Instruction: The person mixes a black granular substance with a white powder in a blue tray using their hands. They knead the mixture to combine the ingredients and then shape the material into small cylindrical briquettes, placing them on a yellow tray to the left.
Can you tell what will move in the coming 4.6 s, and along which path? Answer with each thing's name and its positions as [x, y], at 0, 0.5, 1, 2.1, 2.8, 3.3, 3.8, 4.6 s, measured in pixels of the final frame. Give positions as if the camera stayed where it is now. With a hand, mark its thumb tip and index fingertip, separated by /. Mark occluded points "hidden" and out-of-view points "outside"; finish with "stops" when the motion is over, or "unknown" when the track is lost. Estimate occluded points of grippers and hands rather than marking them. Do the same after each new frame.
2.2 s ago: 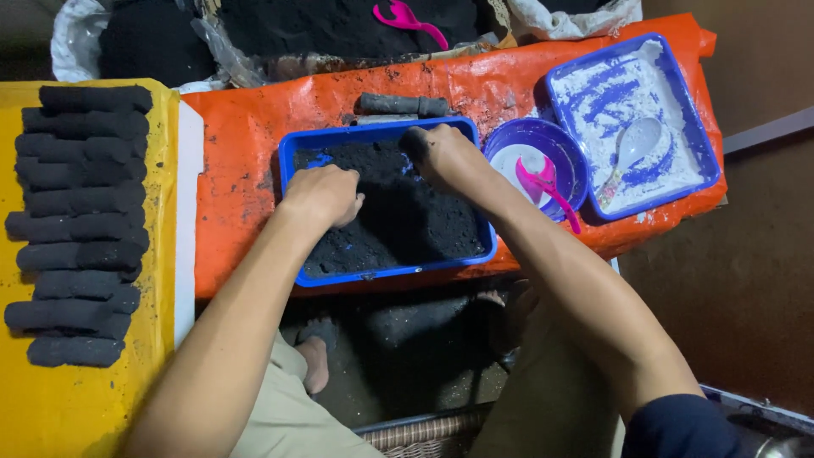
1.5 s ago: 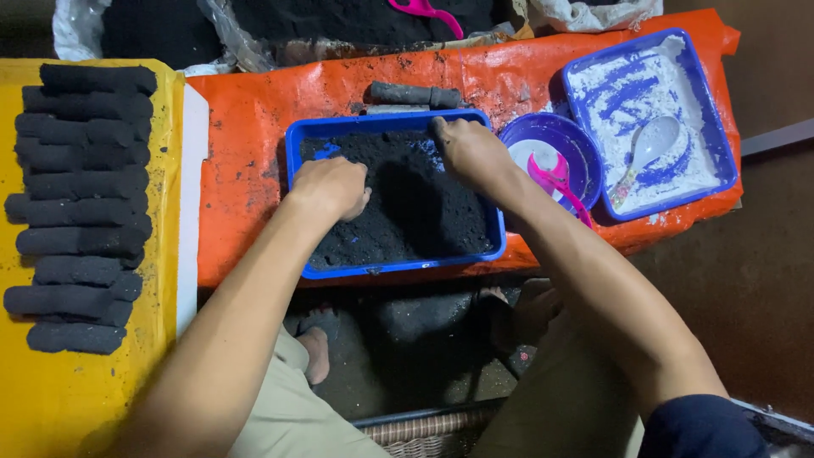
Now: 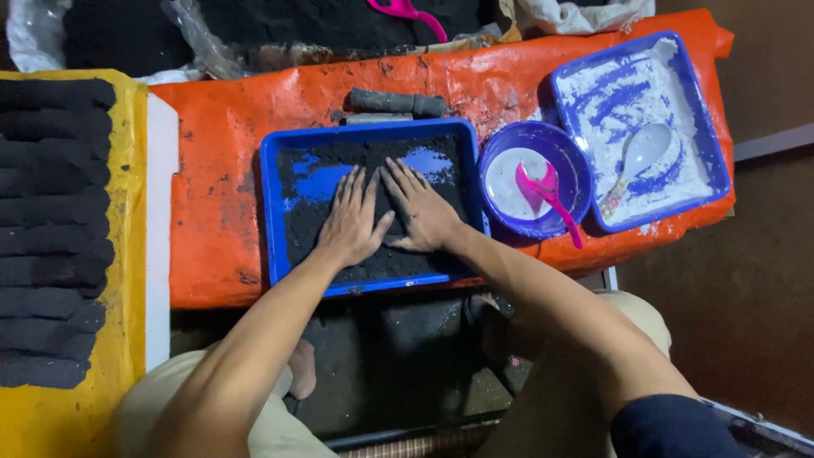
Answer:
left hand: [394, 216]/[378, 176] [373, 213]/[367, 191] [327, 166]/[322, 155] [332, 162]/[333, 153] [370, 235]/[359, 186] [359, 197]/[354, 190] [351, 165]/[338, 168] [341, 150]/[328, 157]
right hand: [384, 244]/[380, 171] [408, 212]/[392, 189] [416, 164]/[415, 146] [425, 156]/[411, 128] [382, 242]/[377, 185] [405, 193]/[401, 164] [420, 174]/[413, 145] [440, 140]/[442, 138]

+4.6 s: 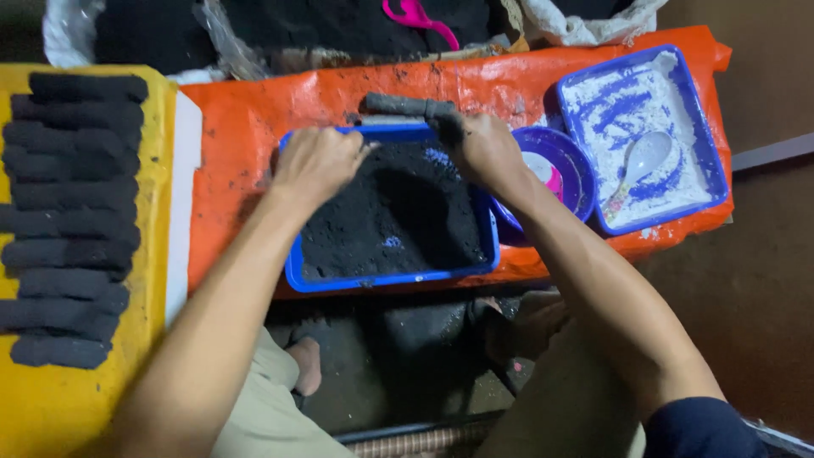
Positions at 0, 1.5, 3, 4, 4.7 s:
left hand: [362, 147]/[349, 154] [365, 173]/[353, 173] [395, 217]/[389, 216] [403, 231]/[382, 181] [375, 190]/[380, 168]
right hand: [454, 141]/[455, 139] [431, 148]/[444, 138] [432, 216]/[435, 206] [392, 258]/[384, 186] [421, 200]/[403, 169]

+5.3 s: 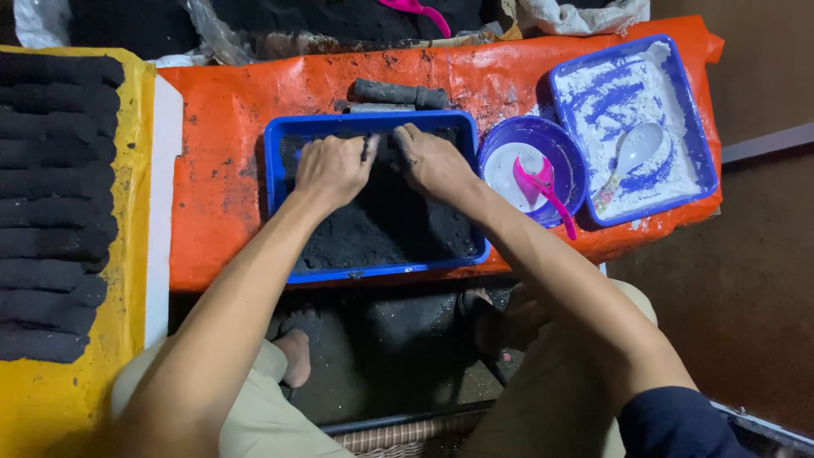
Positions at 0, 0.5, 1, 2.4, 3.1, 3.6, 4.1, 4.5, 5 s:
round purple bowl: [533, 170] [533, 170] [533, 170] [533, 170] [533, 170] [533, 170] [534, 172] [527, 171] [550, 150]
pink plastic spoon: [543, 188] [543, 188] [543, 188] [543, 188] [543, 188] [543, 188] [543, 188] [549, 191] [567, 168]
black granular mixture: [378, 204] [378, 204] [378, 202] [381, 207] [383, 207] [385, 213] stops
left hand: [372, 143]/[352, 171] [375, 157]/[358, 164] [347, 157]/[351, 149] [392, 153]/[370, 171] [382, 159]/[367, 168] [380, 150]/[356, 168] [498, 189]/[480, 181] [495, 143]/[485, 132] [515, 130]/[505, 119]
right hand: [413, 166]/[399, 133] [395, 150]/[402, 140] [419, 159]/[411, 132] [414, 167]/[424, 163] [416, 191]/[407, 166] [431, 180]/[427, 166] [571, 189]/[588, 192] [551, 214]/[575, 224] [585, 195]/[588, 193]

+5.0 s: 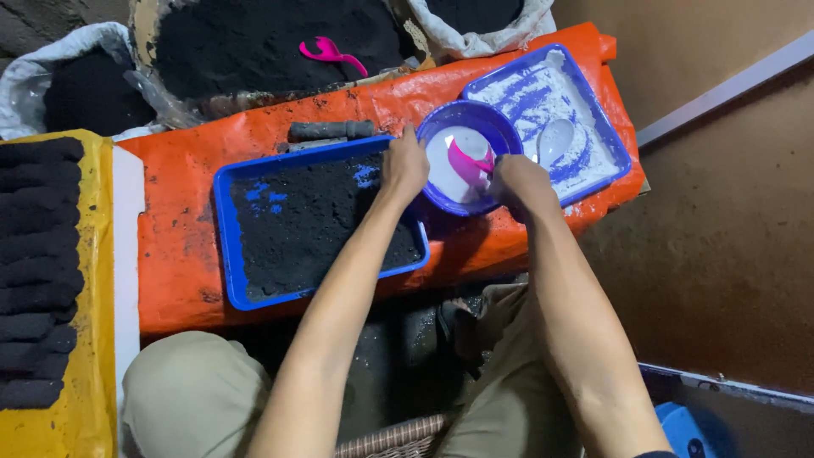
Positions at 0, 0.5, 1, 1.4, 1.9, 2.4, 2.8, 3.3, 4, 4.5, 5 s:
round purple bowl: [467, 155] [344, 173] [266, 180] [255, 153] [271, 144] [270, 142] [243, 127] [219, 120] [234, 118] [276, 128] [426, 148]
pink plastic spoon: [481, 168] [384, 178] [375, 177] [367, 194] [346, 209] [336, 209] [336, 205] [343, 212] [355, 206] [359, 179] [447, 148]
left hand: [421, 142]/[413, 135] [286, 151]/[273, 136] [199, 166]/[194, 166] [185, 140]/[177, 139] [205, 131]/[196, 130] [204, 127]/[197, 129] [167, 120]/[168, 131] [141, 124]/[144, 132] [164, 125]/[155, 115] [213, 140]/[211, 148] [370, 156]/[358, 145]
right hand: [489, 188]/[496, 186] [397, 193]/[407, 188] [376, 196]/[382, 195] [370, 194]/[400, 209] [351, 211]/[377, 220] [340, 209]/[366, 229] [342, 206]/[352, 221] [353, 221]/[358, 223] [367, 229]/[370, 199] [376, 198]/[378, 184] [458, 169]/[461, 158]

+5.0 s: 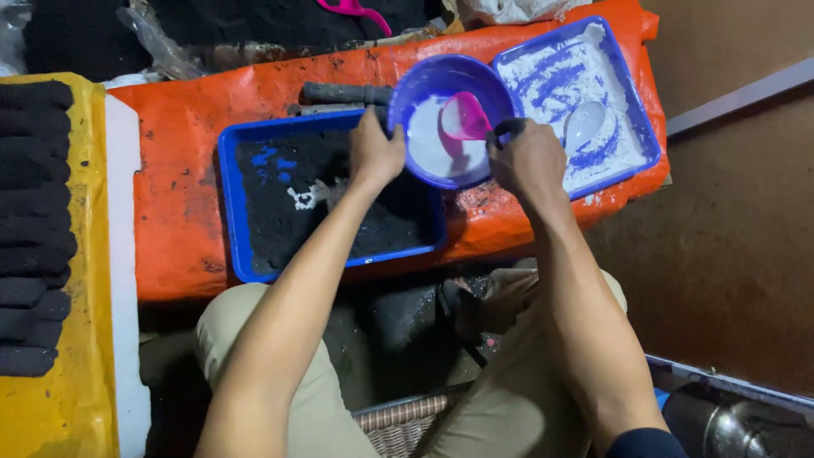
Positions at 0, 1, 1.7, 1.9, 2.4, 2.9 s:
round purple bowl: [453, 121] [475, 153] stops
pink plastic spoon: [476, 122] [486, 170] stops
left hand: [392, 125]/[378, 111] [303, 138]/[276, 146] [301, 179]/[304, 162] [271, 167]/[248, 160] [302, 156]/[280, 127] [311, 172]/[305, 148]
right hand: [487, 147]/[491, 135] [398, 163]/[408, 152] [342, 180]/[340, 155] [361, 159]/[373, 133] [327, 231]/[344, 140] [345, 252]/[331, 163]

